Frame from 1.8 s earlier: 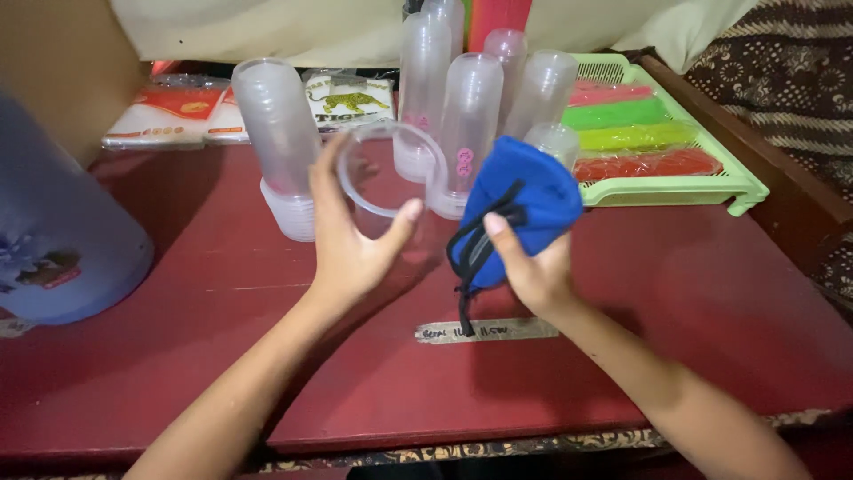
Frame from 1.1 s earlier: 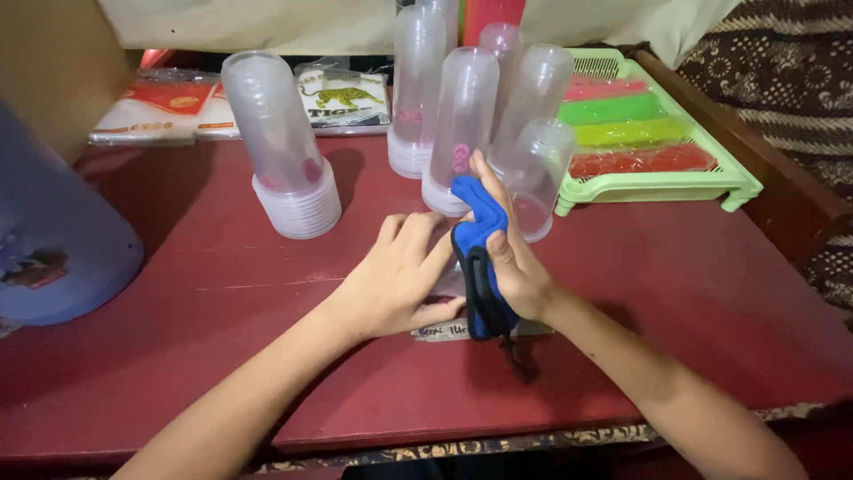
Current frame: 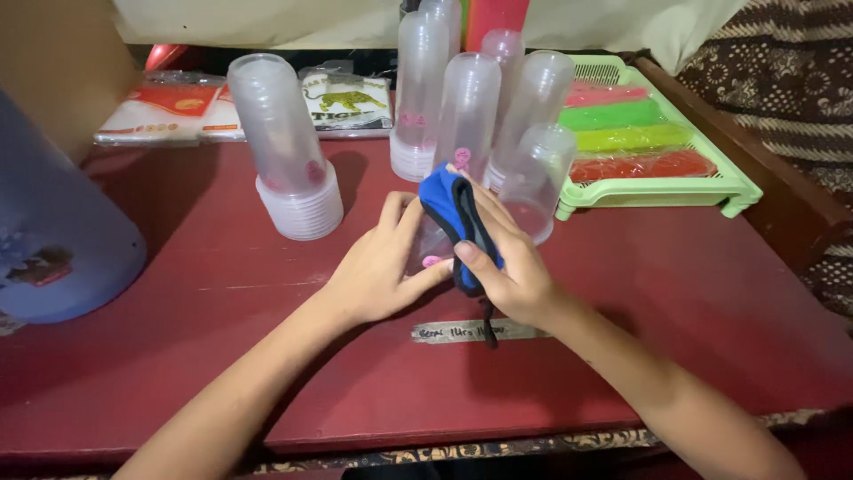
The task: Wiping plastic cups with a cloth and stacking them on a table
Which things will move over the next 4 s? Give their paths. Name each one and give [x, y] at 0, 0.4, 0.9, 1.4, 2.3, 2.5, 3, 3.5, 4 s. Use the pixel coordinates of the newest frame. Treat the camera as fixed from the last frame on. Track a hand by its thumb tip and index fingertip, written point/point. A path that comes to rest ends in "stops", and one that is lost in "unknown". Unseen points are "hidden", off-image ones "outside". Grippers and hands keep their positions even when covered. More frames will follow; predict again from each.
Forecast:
blue cloth with black trim: [460, 227] [457, 226] [426, 259] [437, 254] [507, 249] [506, 248] [515, 234] [489, 281] [486, 280]
clear plastic cup with pink sticker: [437, 247] [425, 262] [415, 199] [406, 187] [439, 199] [443, 197] [429, 195] [428, 186] [426, 187]
left hand: [456, 267]/[437, 200] [449, 250]/[443, 182] [419, 209]/[440, 188] [381, 168]/[448, 199] [463, 246]/[408, 172] [462, 246]/[410, 171] [411, 190]/[434, 187] [376, 177]/[432, 189] [388, 184]/[426, 181]
right hand: [459, 240]/[451, 184] [458, 275]/[451, 207] [423, 348]/[366, 324] [407, 327]/[375, 330] [547, 194]/[524, 159] [548, 200]/[520, 161] [548, 182]/[513, 148] [558, 189]/[521, 157] [580, 267]/[550, 237]

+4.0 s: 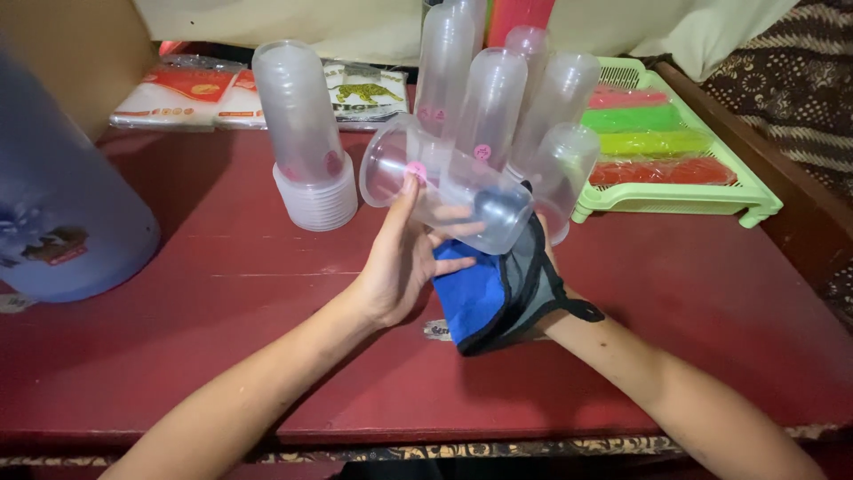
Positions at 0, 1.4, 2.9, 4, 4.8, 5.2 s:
blue cloth with black trim: [498, 283] [520, 254] [498, 294] [495, 311] stops
clear plastic cup with pink sticker: [446, 187] [456, 198] [423, 168] [472, 183] [374, 104] [231, 32]
left hand: [410, 182]/[444, 180] [483, 239]/[419, 180] [419, 189]/[386, 138] [415, 173]/[388, 145] [411, 171]/[314, 112] [245, 70]/[154, 28]
right hand: [597, 274]/[566, 242] [575, 205]/[534, 177] [530, 177]/[434, 193] [575, 217]/[542, 148] [439, 303]/[466, 191] [435, 316]/[434, 217]

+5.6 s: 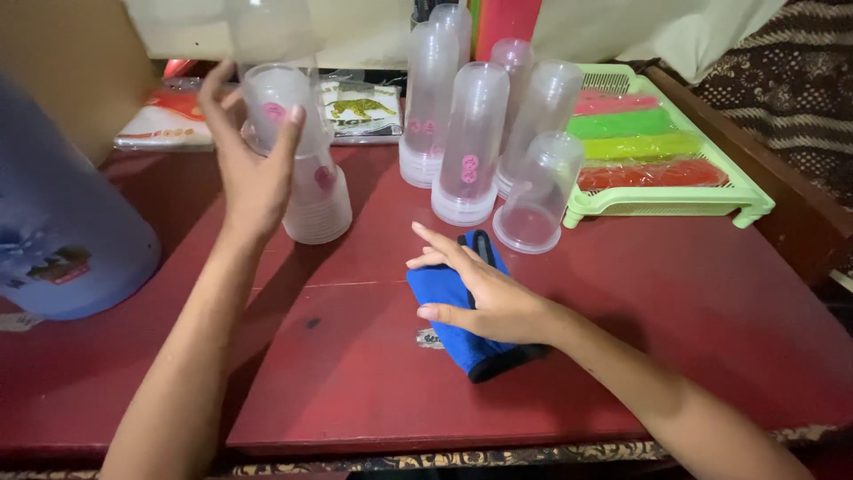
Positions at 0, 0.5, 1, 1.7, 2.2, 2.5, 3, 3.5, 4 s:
clear plastic cup with pink sticker: [273, 73] [287, 99] [291, 127] stops
clear plastic cup with pink sticker: hidden hidden hidden hidden [489, 197] [488, 191] [452, 175] [403, 117] [412, 154]
clear plastic cup: [540, 192] [540, 192] [540, 192] [555, 176] [508, 189] [506, 183] [600, 140] [595, 151] [553, 186]
left hand: [295, 111]/[229, 63] [307, 116]/[242, 95] [302, 121]/[249, 106] [431, 218]/[391, 159] [455, 284]/[412, 168] [454, 270]/[413, 165] [444, 248]/[402, 169] [364, 177]/[388, 169] [349, 185]/[387, 180]
right hand: [426, 311]/[418, 227] [426, 316]/[414, 234] [454, 248]/[456, 198] [543, 165]/[604, 123] [558, 190]/[578, 152] [563, 173]/[586, 142] [649, 163]/[715, 131] [599, 149]/[677, 113] [544, 172]/[589, 130]

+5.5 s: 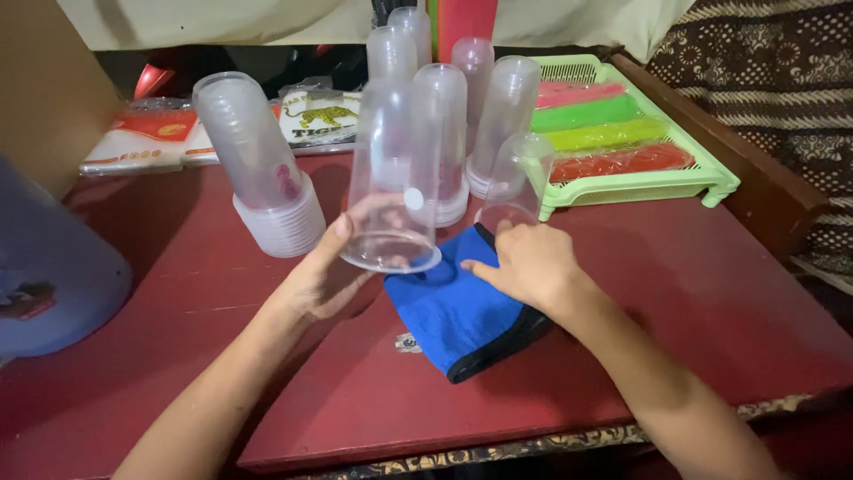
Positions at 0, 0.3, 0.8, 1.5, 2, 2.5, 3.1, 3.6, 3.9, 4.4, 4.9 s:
blue cloth with black trim: [461, 304] [462, 305] [474, 179] [427, 221] [421, 233] [424, 215] [438, 248] [464, 217] [431, 238] [415, 242] [438, 243]
clear plastic cup with pink sticker: [396, 180] [417, 205] [427, 224] [399, 226] [399, 229] [399, 191] [409, 231] [405, 230] [409, 235] [395, 232] [410, 230]
left hand: [339, 218]/[406, 200] [378, 260]/[421, 217] [427, 279]/[423, 228] [442, 294]/[429, 196] [416, 266]/[397, 193] [363, 227]/[388, 174] [409, 226]/[380, 190] [407, 224]/[381, 180] [369, 222]/[379, 191] [374, 226]/[374, 186] [415, 259]/[369, 211]
right hand: [469, 264]/[511, 242] [460, 258]/[477, 243] [512, 172]/[503, 119] [446, 251]/[438, 178] [435, 267]/[432, 187] [449, 224]/[432, 175] [437, 218]/[454, 195] [467, 188]/[454, 178] [427, 240]/[458, 181] [397, 296]/[446, 164] [463, 252]/[475, 205]

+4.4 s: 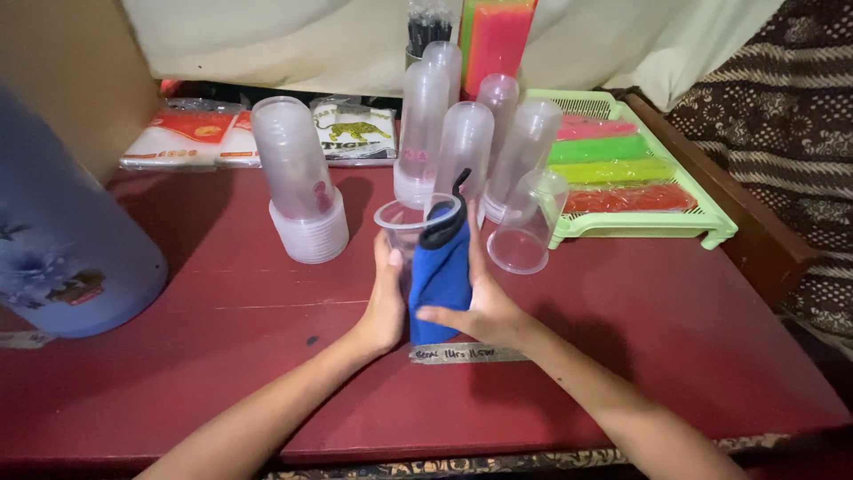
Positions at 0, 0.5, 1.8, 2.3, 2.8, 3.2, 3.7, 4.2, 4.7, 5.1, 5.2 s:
blue cloth with black trim: [441, 269] [457, 268] [469, 271] [476, 266] [477, 264] [482, 259] [475, 260] [466, 264] [449, 280] [473, 267] [518, 239]
clear plastic cup with pink sticker: [417, 253] [432, 254] [446, 253] [455, 250] [451, 253] [458, 249] [456, 246] [439, 230] [438, 229] [435, 250] [438, 254]
left hand: [400, 247]/[401, 210] [434, 280]/[395, 232] [452, 280]/[423, 224] [449, 268]/[435, 234] [451, 274]/[429, 229] [438, 251]/[444, 223] [434, 256]/[427, 229] [426, 244]/[436, 218] [420, 237]/[435, 246] [417, 233]/[427, 236] [412, 231]/[419, 222]
right hand: [416, 313]/[469, 197] [477, 277]/[490, 233] [465, 272]/[489, 221] [461, 265]/[496, 218] [477, 255]/[476, 222] [475, 250]/[488, 215] [466, 253]/[478, 214] [446, 289]/[492, 217] [416, 346]/[422, 273] [481, 273]/[489, 234] [520, 241]/[553, 213]

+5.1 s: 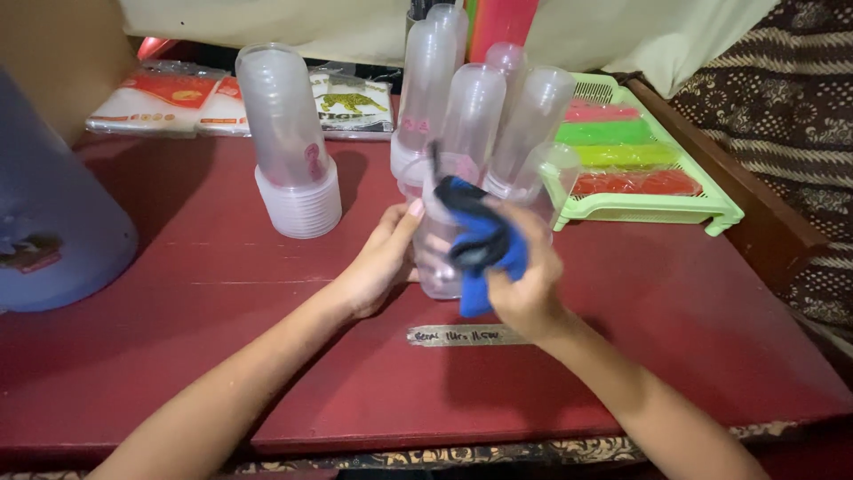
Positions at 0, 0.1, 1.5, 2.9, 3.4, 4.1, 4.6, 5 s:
blue cloth with black trim: [484, 243] [531, 214] [516, 202] [478, 222] [472, 222] [475, 246] [521, 213] [525, 211]
clear plastic cup with pink sticker: [439, 227] [442, 230] [449, 236] [443, 248] [434, 246] [433, 261] [456, 227] [454, 225]
left hand: [420, 206]/[429, 212] [415, 203]/[421, 196] [448, 261]/[452, 189] [461, 284]/[461, 198] [455, 283]/[456, 198] [448, 290]/[451, 220] [401, 187]/[444, 213] [433, 216]/[424, 185]
right hand: [492, 250]/[504, 206] [534, 217]/[572, 186] [572, 180]/[552, 180] [513, 216]/[510, 153] [484, 279]/[497, 171] [469, 319]/[467, 209] [509, 275]/[541, 166] [535, 247]/[556, 153]

